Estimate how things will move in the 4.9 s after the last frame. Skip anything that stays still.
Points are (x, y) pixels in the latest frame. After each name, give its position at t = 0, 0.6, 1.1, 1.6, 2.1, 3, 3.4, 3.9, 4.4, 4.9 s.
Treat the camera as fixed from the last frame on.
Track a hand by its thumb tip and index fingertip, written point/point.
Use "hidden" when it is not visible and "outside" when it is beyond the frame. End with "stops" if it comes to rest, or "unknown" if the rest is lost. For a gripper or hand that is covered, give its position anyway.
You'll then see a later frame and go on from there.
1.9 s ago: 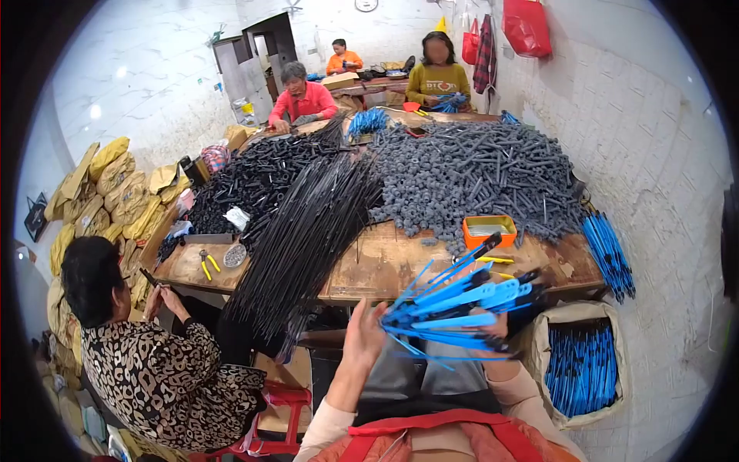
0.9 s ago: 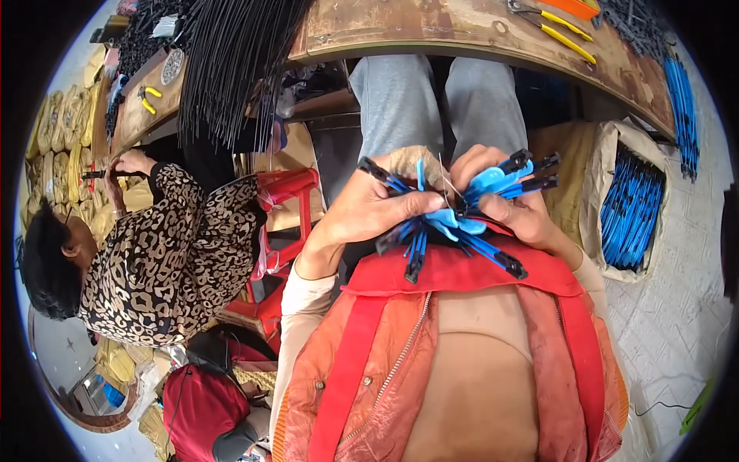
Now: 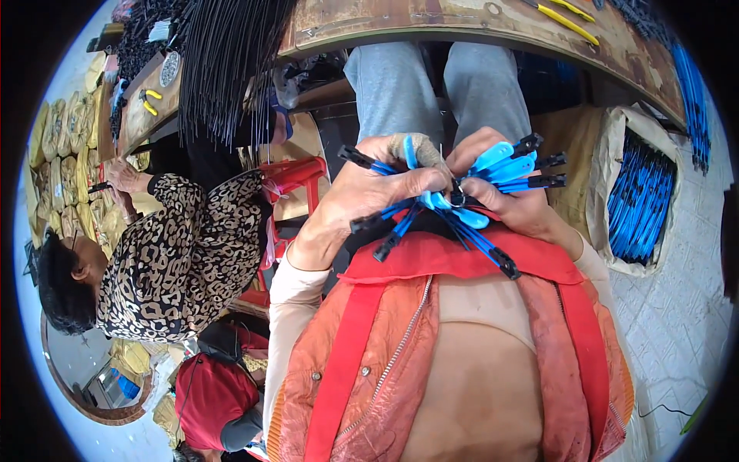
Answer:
blue umbrella rib bundle: (453, 196) (457, 180) (443, 145) (457, 138) (441, 106) (424, 125) (431, 177) (453, 189) (458, 183) (455, 190)
grey plastic umbrella runner: hidden hidden hidden hidden hidden hidden (428, 120) (452, 161) (459, 153) (456, 175)
left hand: (442, 181)/(441, 186) (438, 155)/(436, 157) (443, 144)/(434, 125) (463, 143)/(460, 130) (427, 101)/(440, 91) (408, 140)/(426, 114) (428, 195)/(428, 170) (440, 199)/(441, 175) (447, 198)/(446, 173) (444, 198)/(434, 164)
right hand: (464, 187)/(459, 174) (468, 179)/(468, 166) (465, 136)/(459, 127) (481, 134)/(469, 120) (564, 42)/(550, 29) unknown

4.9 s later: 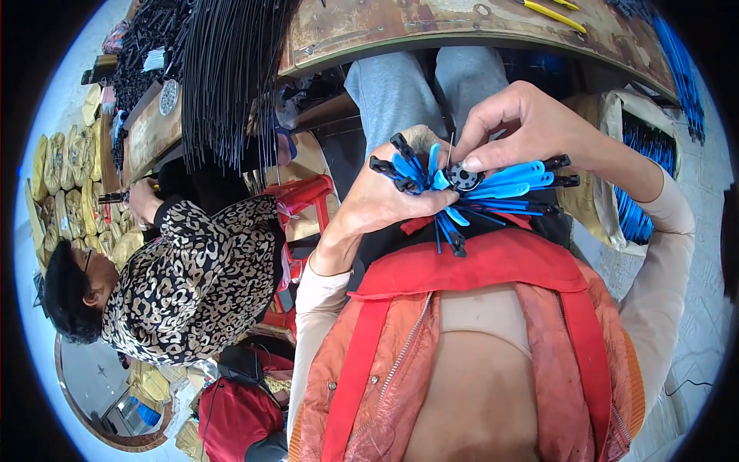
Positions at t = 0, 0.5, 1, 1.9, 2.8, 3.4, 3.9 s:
blue umbrella rib bundle: (464, 191) (444, 175) (460, 206) (464, 206) (463, 185) (450, 125) (450, 123)
grey plastic umbrella runner: (464, 176) (438, 167) (460, 199) (465, 203) (459, 175) (452, 112) (449, 116)
left hand: (454, 200)/(441, 167) (441, 193)/(433, 161) (396, 206)/(421, 179) (444, 214)/(444, 186) (439, 191)/(449, 129) (454, 142)/(433, 111) (464, 138)/(437, 120)
right hand: (475, 173)/(462, 163) (534, 124)/(440, 127) (466, 222)/(465, 189) (475, 223)/(466, 196) (471, 196)/(444, 149) (449, 122)/(455, 95) (517, 128)/(485, 89)

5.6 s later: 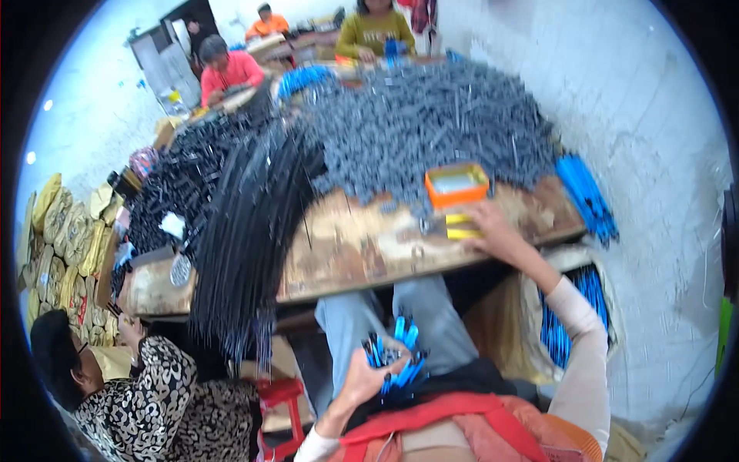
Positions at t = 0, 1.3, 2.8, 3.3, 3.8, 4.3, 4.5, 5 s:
blue umbrella rib bundle: (395, 358) (378, 373) (385, 374) (387, 373) (384, 373) (378, 367) (378, 371) (384, 387)
grey plastic umbrella runner: (390, 357) (366, 379) (377, 378) (378, 376) (374, 374) (369, 370) (369, 375) (374, 385)
yellow-handled pliers: (455, 226) (414, 367) (418, 365) (422, 364) (425, 362) (417, 363) (428, 376) (433, 389)
left hand: (408, 360)/(402, 355) (395, 379)/(382, 361) (408, 391)/(395, 363) (404, 389)/(389, 359) (404, 390)/(393, 354) (395, 385)/(382, 354) (393, 390)/(383, 360) (388, 411)/(388, 373)
right hand: (467, 242)/(464, 213) (436, 364)/(406, 348) (431, 357)/(416, 346) (440, 355)/(424, 340) (440, 375)/(430, 346) (441, 374)/(423, 348) (450, 391)/(439, 374) (458, 406)/(444, 402)

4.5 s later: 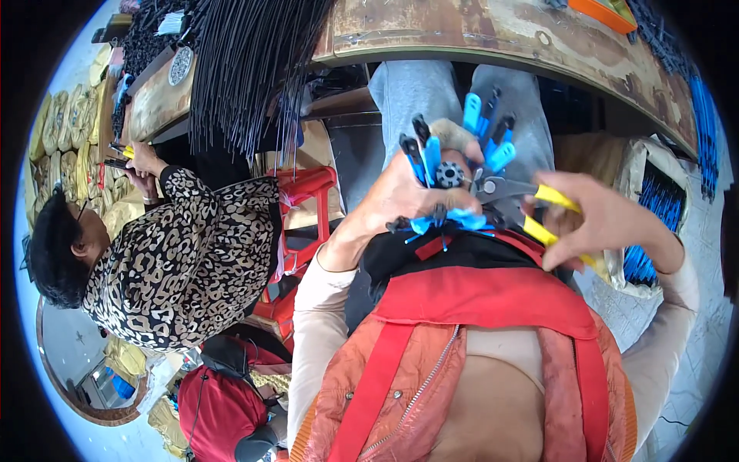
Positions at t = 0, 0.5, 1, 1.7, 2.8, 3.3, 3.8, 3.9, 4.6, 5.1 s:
blue umbrella rib bundle: (455, 173) (463, 188) (465, 161) (472, 160) hidden hidden hidden hidden hidden hidden
grey plastic umbrella runner: (449, 176) (452, 193) (453, 170) (449, 168) hidden hidden hidden hidden hidden hidden
yellow-handled pliers: (529, 206) (530, 230) (524, 193) (526, 184) (612, 62) stops
bunch of blue folding ribs: hidden hidden hidden hidden hidden hidden hidden hidden (685, 251) (694, 277)
left hand: (477, 208)/(473, 158) (460, 238)/(477, 180) (487, 203)/(471, 166) (456, 201)/(453, 170) unknown
right hand: (548, 241)/(536, 207) (558, 270)/(532, 250) (523, 211)/(518, 189) (526, 210)/(534, 187) (696, 179)/(711, 166) unknown

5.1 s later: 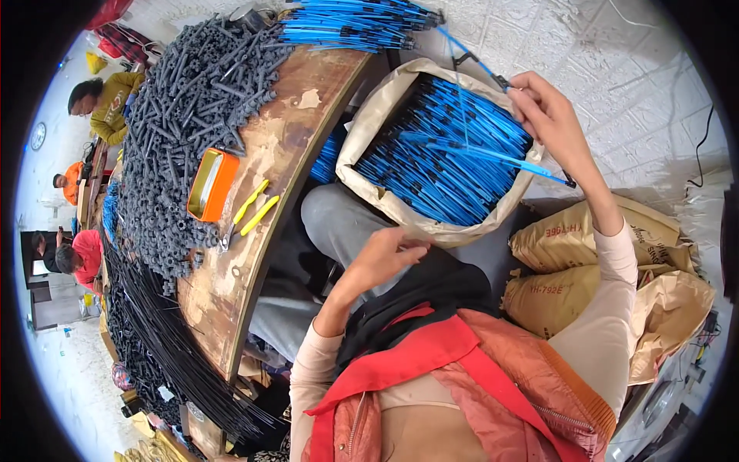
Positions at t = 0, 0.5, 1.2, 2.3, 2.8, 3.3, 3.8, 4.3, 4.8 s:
bunch of blue folding ribs: (508, 98) (535, 191) (571, 134) (376, 226) (387, 220) (382, 211) (380, 219) (362, 194) (378, 235)
blue folding umbrella rib: hidden hidden hidden (446, 125) (508, 94) (407, 214) hidden hidden hidden
blue folding umbrella rib: hidden hidden hidden hidden hidden hidden hidden (399, 190) (392, 230)
left hand: (417, 246)/(422, 238) (460, 199)/(457, 169) (397, 177)/(386, 167) (357, 201)/(364, 185) (365, 174)/(372, 163) (364, 176)/(376, 172) (374, 189)/(373, 180) (377, 166)/(365, 158) (380, 219)/(375, 203)
right hand: (510, 95)/(508, 95) (534, 150)/(531, 142) (573, 130)/(557, 132) (456, 133)/(452, 124) (497, 82)/(480, 86) (412, 207)/(413, 207) (461, 124)/(464, 123) (390, 183)/(396, 172) (397, 244)/(395, 243)

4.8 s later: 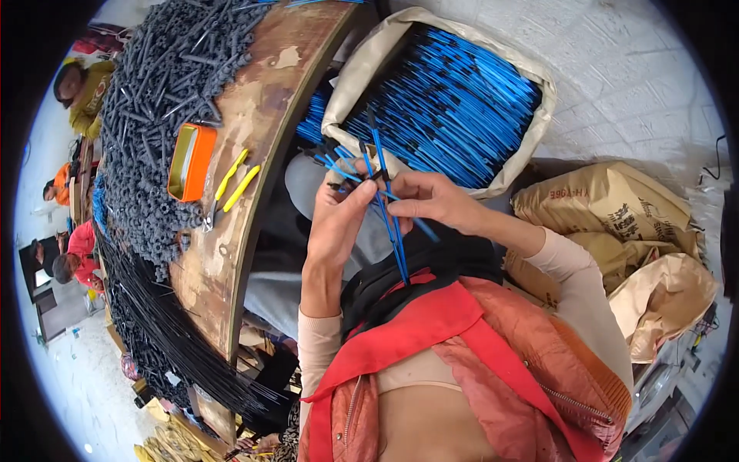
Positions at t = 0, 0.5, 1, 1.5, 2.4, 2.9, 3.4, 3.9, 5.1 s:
bunch of blue folding ribs: (372, 202) (383, 211) (353, 173) (371, 177) (377, 199) (355, 180) (357, 183) (355, 181) (378, 193)
blue folding umbrella rib: hidden hidden (476, 91) (408, 170) hidden hidden hidden hidden hidden
blue folding umbrella rib: hidden hidden hidden hidden hidden (451, 62) (452, 49) (473, 30) hidden
left hand: (373, 186)/(367, 167) (390, 193)/(386, 182) (341, 143)/(343, 129) (380, 142)/(373, 130) (381, 191)/(381, 174) (336, 149)/(338, 137) (332, 155)/(332, 142) (333, 152)/(333, 138) (372, 171)/(374, 152)
right hand: (393, 212)/(391, 209) (441, 130)/(450, 122) (478, 83)/(475, 79) (418, 185)/(420, 174) (443, 106)/(447, 102) (464, 47)/(459, 46) (443, 43)/(443, 34) outside (441, 109)/(445, 102)

